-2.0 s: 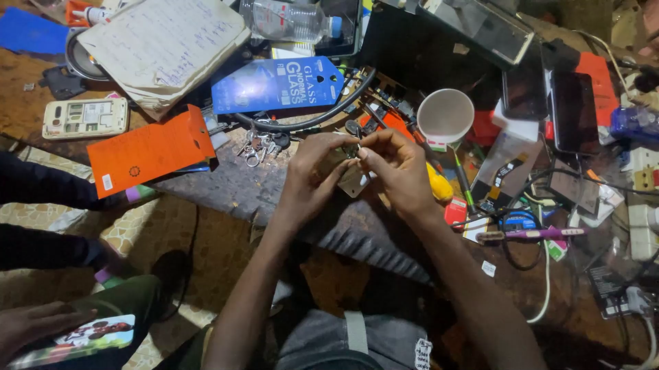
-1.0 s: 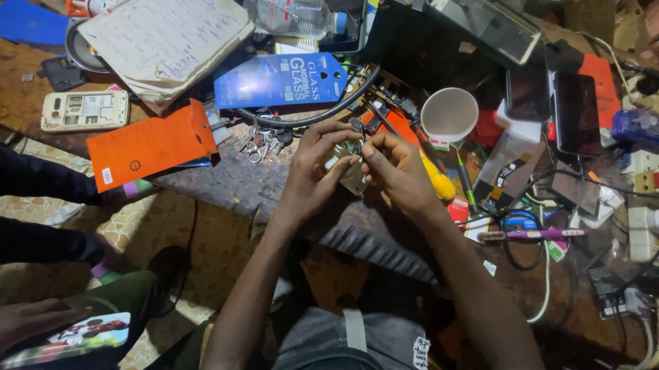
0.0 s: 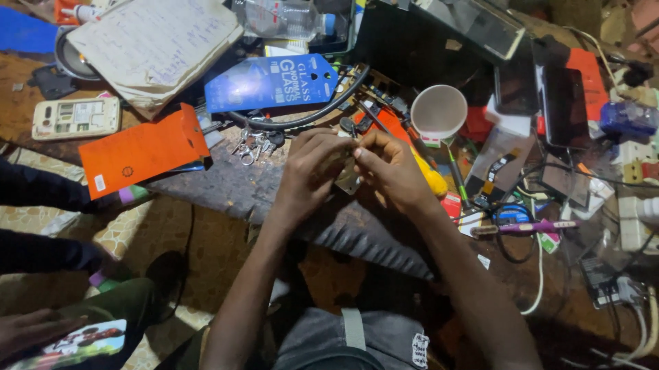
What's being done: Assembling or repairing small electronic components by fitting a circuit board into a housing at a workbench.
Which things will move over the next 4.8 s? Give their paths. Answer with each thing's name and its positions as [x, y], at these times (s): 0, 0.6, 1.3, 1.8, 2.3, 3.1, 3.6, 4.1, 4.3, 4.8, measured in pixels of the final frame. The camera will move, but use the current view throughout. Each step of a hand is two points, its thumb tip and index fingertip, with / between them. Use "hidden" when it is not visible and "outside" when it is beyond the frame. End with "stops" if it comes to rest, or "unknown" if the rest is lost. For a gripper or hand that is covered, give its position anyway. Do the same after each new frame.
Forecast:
white ribbed bulb housing with LED plate: [343, 173] [348, 160] [349, 162] [351, 162] [351, 162] [351, 167] [344, 165] stops
black smartphone: [564, 107] [564, 107] [588, 87] [576, 92] [577, 95] [563, 109] stops
right hand: [354, 151]/[355, 152] [563, 108]/[608, 104] [542, 119]/[610, 85] [535, 120]/[613, 92] [536, 120]/[610, 87] [363, 150]/[350, 140] [355, 161]/[354, 159] [354, 159]/[351, 157] [355, 159]/[352, 156] [366, 154]/[360, 152]

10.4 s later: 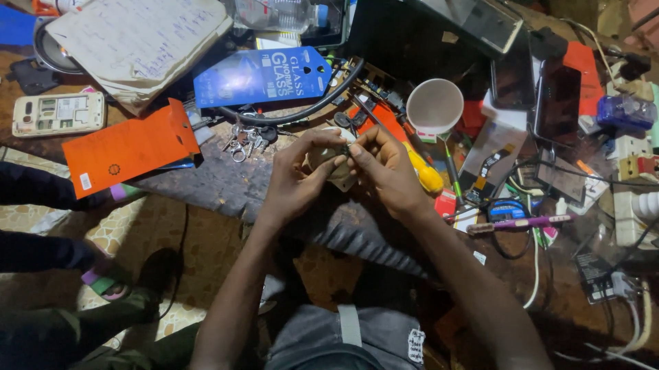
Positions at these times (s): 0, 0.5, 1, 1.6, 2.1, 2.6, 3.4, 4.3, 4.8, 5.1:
left hand: [342, 156]/[342, 138] [344, 159]/[342, 141] [346, 161]/[341, 141] [345, 160]/[340, 142] [347, 162]/[341, 146] [343, 158]/[336, 139] [342, 159]/[336, 151] [342, 161]/[334, 148] [342, 159]/[336, 144] [343, 159]/[337, 144]

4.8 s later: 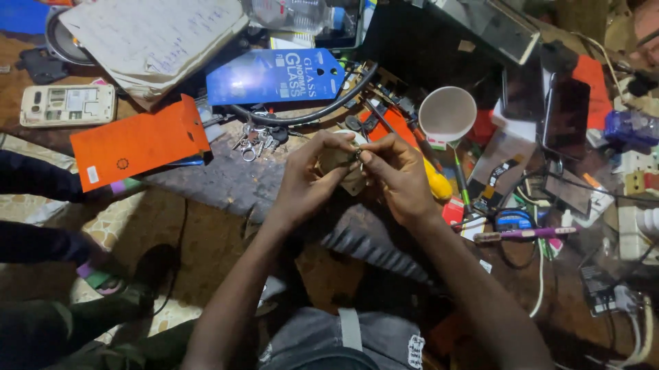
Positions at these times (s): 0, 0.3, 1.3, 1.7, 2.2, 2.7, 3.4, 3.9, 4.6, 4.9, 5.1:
white ribbed bulb housing with LED plate: [340, 159] [341, 157] [340, 160] [339, 159] [339, 159] [344, 158] [343, 153] [337, 146] [334, 157] [328, 159] [328, 162]
small round green circuit board: [355, 153] [354, 151] [356, 151] [358, 150] [360, 152] [342, 138] [341, 144] [323, 128] [319, 140] [306, 139] [307, 140]
thin black charging cable: hidden hidden hidden hidden hidden [381, 149] [371, 159] [370, 161] [378, 181] hidden hidden
left hand: [356, 163]/[351, 148] [357, 162]/[352, 147] [355, 157]/[355, 140] [357, 158]/[354, 141] [357, 158]/[352, 143] [345, 146]/[334, 129] [369, 168]/[349, 117] [337, 134]/[324, 116] [333, 136]/[327, 128] [318, 131]/[317, 128] [320, 133]/[317, 131]
right hand: [364, 155]/[364, 148] [363, 154]/[363, 145] [363, 147]/[364, 140] [365, 147]/[364, 142] [367, 148]/[367, 143] [395, 132]/[395, 128] [380, 148]/[378, 146] [375, 155]/[373, 151] [389, 141]/[383, 134] [365, 164]/[361, 156] [355, 173]/[352, 165]

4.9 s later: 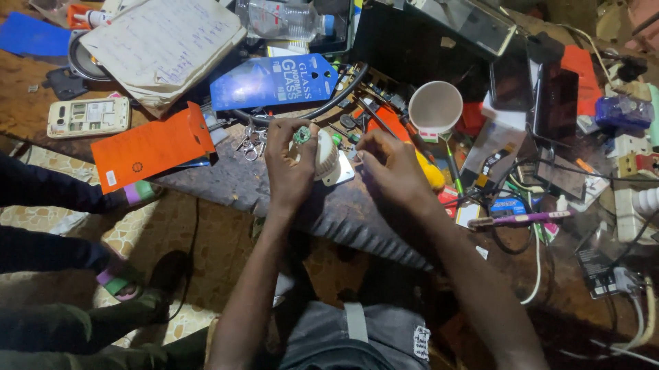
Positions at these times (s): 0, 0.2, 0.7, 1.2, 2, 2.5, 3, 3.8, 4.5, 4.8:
white ribbed bulb housing with LED plate: [323, 153] [323, 157] [325, 157] [321, 156] [322, 152] [320, 148] [307, 142] stops
small round green circuit board: [302, 136] [303, 137] [303, 139] [291, 136] [288, 131] [285, 123] [254, 123] [258, 120] [258, 123] [254, 126]
left hand: [312, 128]/[312, 126] [314, 129]/[312, 128] [313, 129]/[314, 132] [299, 126]/[312, 131] [294, 118]/[312, 129] [289, 114]/[307, 128] [254, 111]/[287, 123] [259, 106]/[287, 119] [257, 110]/[289, 122] [251, 112]/[281, 123]
right hand: [359, 157]/[354, 150] [349, 167]/[346, 158] [353, 136]/[349, 132] [334, 137]/[329, 131] [341, 139]/[339, 136] [342, 135]/[341, 132] [349, 132]/[348, 125] [334, 147]/[325, 133] [331, 151]/[328, 139] [327, 148]/[325, 136]

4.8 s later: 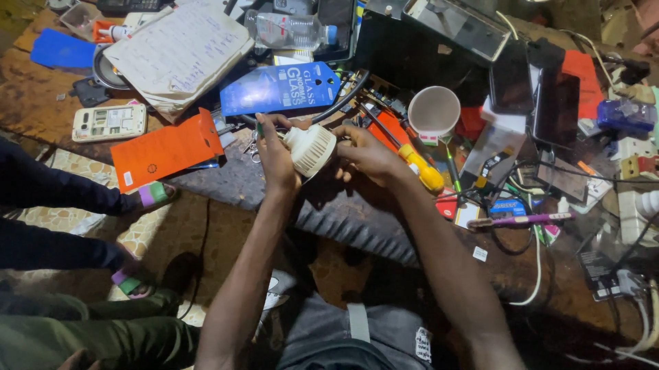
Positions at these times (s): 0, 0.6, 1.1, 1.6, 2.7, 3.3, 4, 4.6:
white ribbed bulb housing with LED plate: [311, 149] [310, 145] [310, 139] [311, 136] [305, 125] [311, 129] [310, 131] [317, 137]
small round green circuit board: [259, 129] [257, 129] [264, 123] [268, 118] [266, 119] [270, 118] hidden hidden
green cylindrical battery: hidden [325, 145] [330, 133] [328, 130] [315, 124] [321, 126] [315, 130] [324, 137]
left hand: [256, 116]/[285, 127] [253, 114]/[281, 130] [261, 111]/[285, 139] [270, 109]/[291, 133] [273, 108]/[298, 124] [275, 107]/[302, 130] [279, 106]/[302, 126] [283, 109]/[301, 132]
right hand: [328, 151]/[327, 140] [323, 142]/[334, 131] [327, 136]/[340, 119] [328, 133]/[335, 115] [326, 138]/[338, 130] [325, 134]/[332, 119] [325, 135]/[334, 126] [329, 146]/[335, 128]

